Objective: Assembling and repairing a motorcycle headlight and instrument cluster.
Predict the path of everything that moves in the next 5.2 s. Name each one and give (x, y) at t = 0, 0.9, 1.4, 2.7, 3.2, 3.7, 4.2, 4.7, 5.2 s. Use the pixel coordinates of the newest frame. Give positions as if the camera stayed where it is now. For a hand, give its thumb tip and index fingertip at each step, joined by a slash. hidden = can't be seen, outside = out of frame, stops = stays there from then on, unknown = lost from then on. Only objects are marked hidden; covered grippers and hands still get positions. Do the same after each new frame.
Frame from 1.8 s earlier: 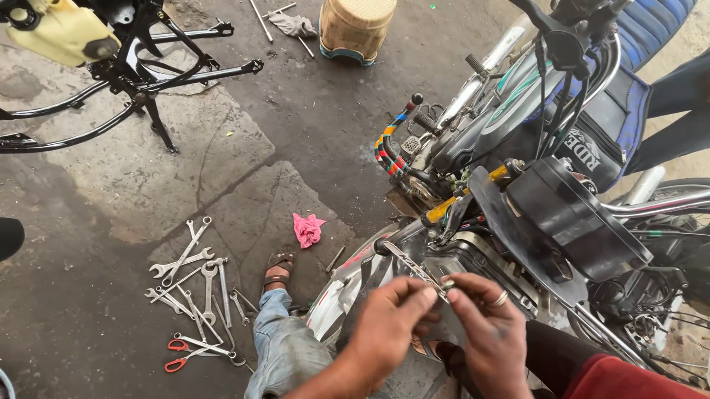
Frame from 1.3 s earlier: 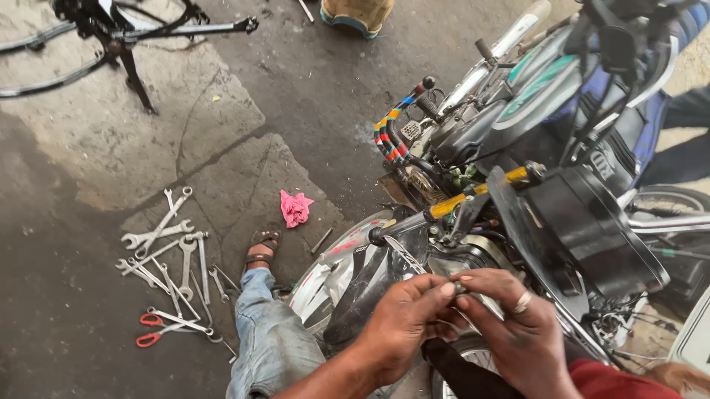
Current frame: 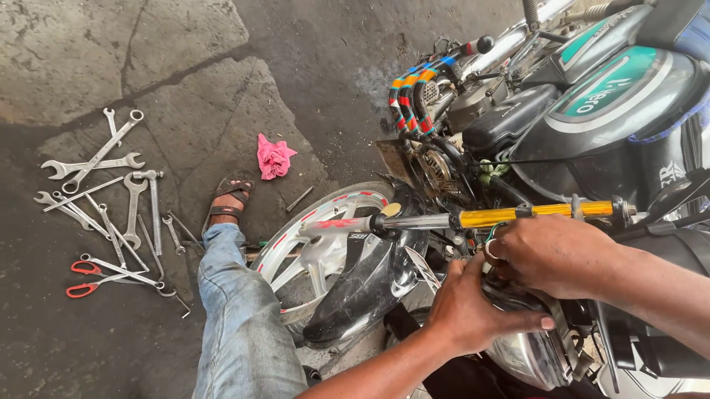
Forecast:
rectangular motorcycle headlight: (527, 344) (531, 344) (538, 350) (534, 348) (536, 353) (522, 348) (497, 328) (509, 336) (505, 319)
left hand: (548, 333)/(490, 265) (549, 332)/(487, 265) (547, 330)/(467, 261) (507, 272)/(509, 270) (508, 272)/(514, 269) (501, 265)/(493, 266) (486, 249)/(469, 248) (501, 255)/(501, 252) (497, 247)/(489, 242)
right hand: (512, 274)/(500, 265) (503, 273)/(510, 266) (522, 275)/(514, 270) (577, 250)/(574, 215) outside outside outside outside outside

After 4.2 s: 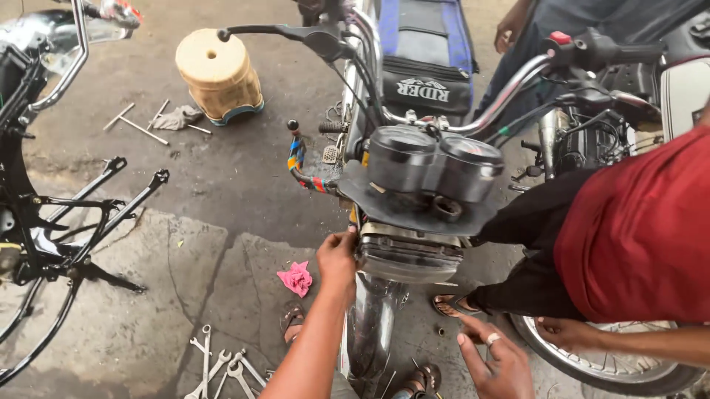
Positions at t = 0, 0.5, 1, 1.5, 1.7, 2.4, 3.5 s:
left hand: (351, 229)/(353, 235) (346, 228)/(353, 224) (349, 224)/(352, 223) (351, 220)/(354, 226) (351, 222)/(354, 220) (354, 224)/(353, 232) (367, 214)/(363, 219)
right hand: (462, 339)/(466, 317) (459, 336)/(460, 319) (462, 339)/(464, 326) (466, 349)/(469, 336) (468, 347)/(468, 336) (461, 360)/(461, 350) (466, 243)/(452, 240)

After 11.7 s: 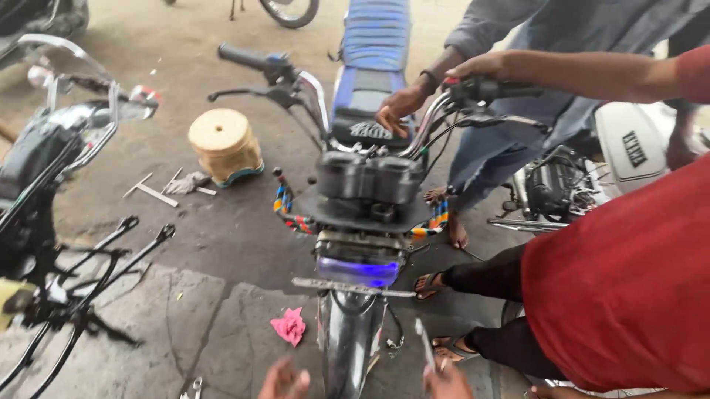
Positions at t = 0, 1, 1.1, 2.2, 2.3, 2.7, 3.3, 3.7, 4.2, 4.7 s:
rectangular motorcycle headlight: (359, 260) (357, 271) (356, 271) (356, 276) (355, 275) (354, 273) (348, 275) (350, 275) stops
silver ring spanner: hidden (418, 320) (421, 314) (444, 241) (454, 255) (422, 304) (432, 253) (413, 317) (442, 264) (432, 289)

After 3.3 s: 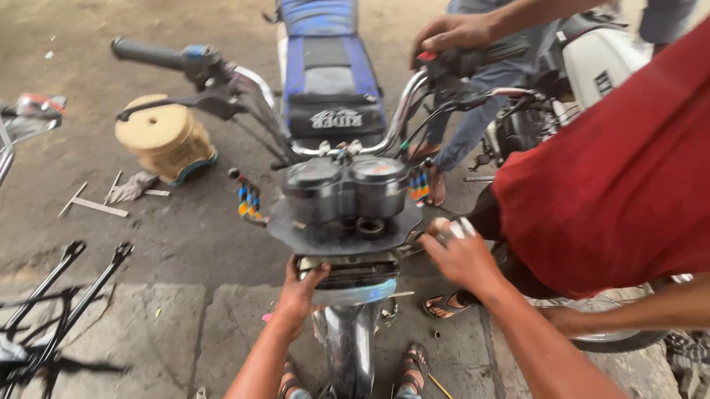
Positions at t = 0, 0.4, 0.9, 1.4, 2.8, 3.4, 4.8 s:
silver ring spanner: (440, 235) (431, 318) (455, 250) (445, 276) (455, 249) (444, 230) (446, 297)
right hand: (428, 257)/(424, 244) (420, 310)/(419, 291) (434, 253)/(433, 249) (426, 270)/(429, 267) (431, 256)/(431, 251) (441, 254)/(433, 239) (428, 286)/(428, 277)

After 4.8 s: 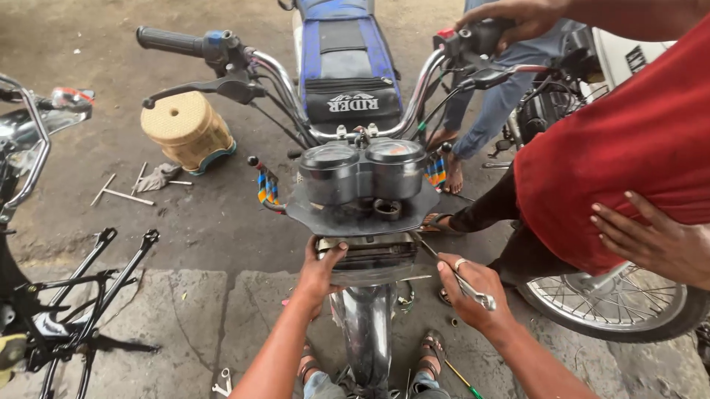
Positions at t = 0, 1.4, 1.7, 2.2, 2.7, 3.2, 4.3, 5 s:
rectangular motorcycle headlight: (367, 262) (367, 266) (369, 266) (369, 250) (364, 254) (352, 249) (360, 244) (372, 244)
silver ring spanner: (457, 277) (451, 277) (454, 269) (482, 265) (321, 230) (293, 210) (292, 297) (282, 222)
left hand: (342, 246)/(317, 233) (343, 251)/(319, 236) (344, 249)/(322, 234) (337, 246)/(305, 238) (346, 252)/(289, 239) (343, 250)/(285, 237) (347, 257)/(285, 243) (331, 257)/(288, 237)
right hand: (439, 266)/(439, 257) (434, 265)/(433, 259) (435, 257)/(434, 252) (465, 261)/(458, 253) (312, 226)/(310, 225) (280, 203)/(292, 199) (285, 311)/(291, 301) (273, 235)/(275, 236)

